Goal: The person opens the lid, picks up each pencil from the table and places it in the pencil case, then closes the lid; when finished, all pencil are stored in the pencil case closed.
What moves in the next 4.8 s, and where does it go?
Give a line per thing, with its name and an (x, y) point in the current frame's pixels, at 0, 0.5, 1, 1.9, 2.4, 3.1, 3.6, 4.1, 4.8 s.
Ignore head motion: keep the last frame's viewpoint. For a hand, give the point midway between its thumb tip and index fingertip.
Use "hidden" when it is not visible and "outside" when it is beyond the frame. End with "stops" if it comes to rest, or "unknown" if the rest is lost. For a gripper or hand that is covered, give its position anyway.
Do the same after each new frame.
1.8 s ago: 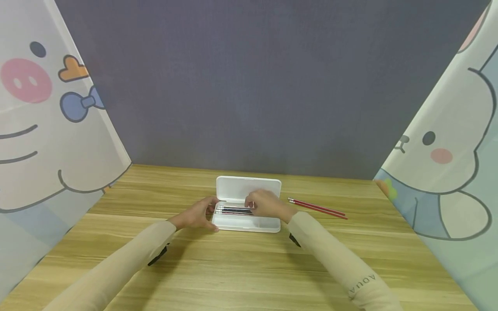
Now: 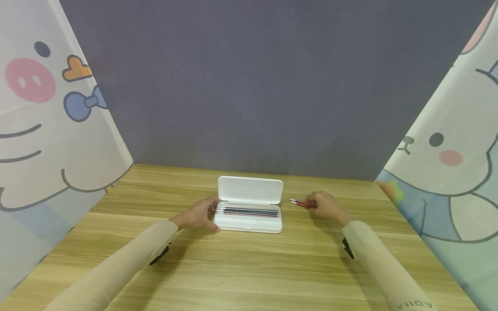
red pencil: (317, 209) (317, 209) (317, 210) (313, 210) (299, 212) (263, 212) (251, 211) (248, 211) (247, 212)
right hand: (310, 211) (313, 212) (314, 212) (310, 212) (292, 216) (267, 215) (248, 214) (240, 213) (239, 215)

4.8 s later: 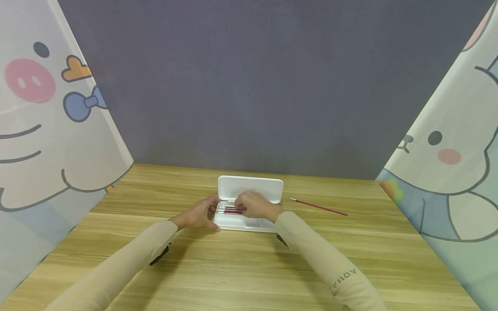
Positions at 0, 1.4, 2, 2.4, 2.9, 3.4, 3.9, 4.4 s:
right hand: (239, 215) (277, 214) (298, 211) (306, 209) (312, 208) stops

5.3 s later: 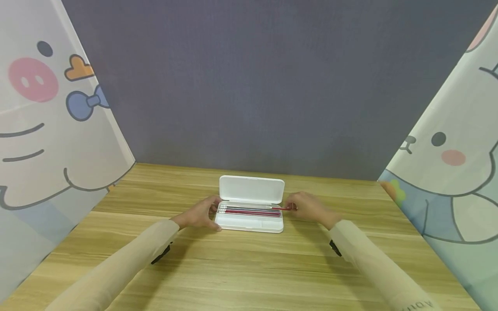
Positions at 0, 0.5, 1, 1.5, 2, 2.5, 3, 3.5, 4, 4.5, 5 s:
red pencil: (300, 210) (265, 210) (253, 207) stops
right hand: (290, 214) (270, 214) (254, 211) (246, 210) (243, 211) (243, 211) (244, 211) (241, 206) (246, 189) (255, 180) (258, 181)

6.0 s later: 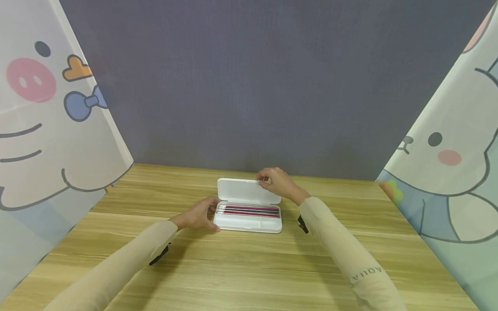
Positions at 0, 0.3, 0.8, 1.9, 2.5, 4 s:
right hand: (256, 184) (256, 188) (256, 194) (256, 213) (256, 221) (256, 219)

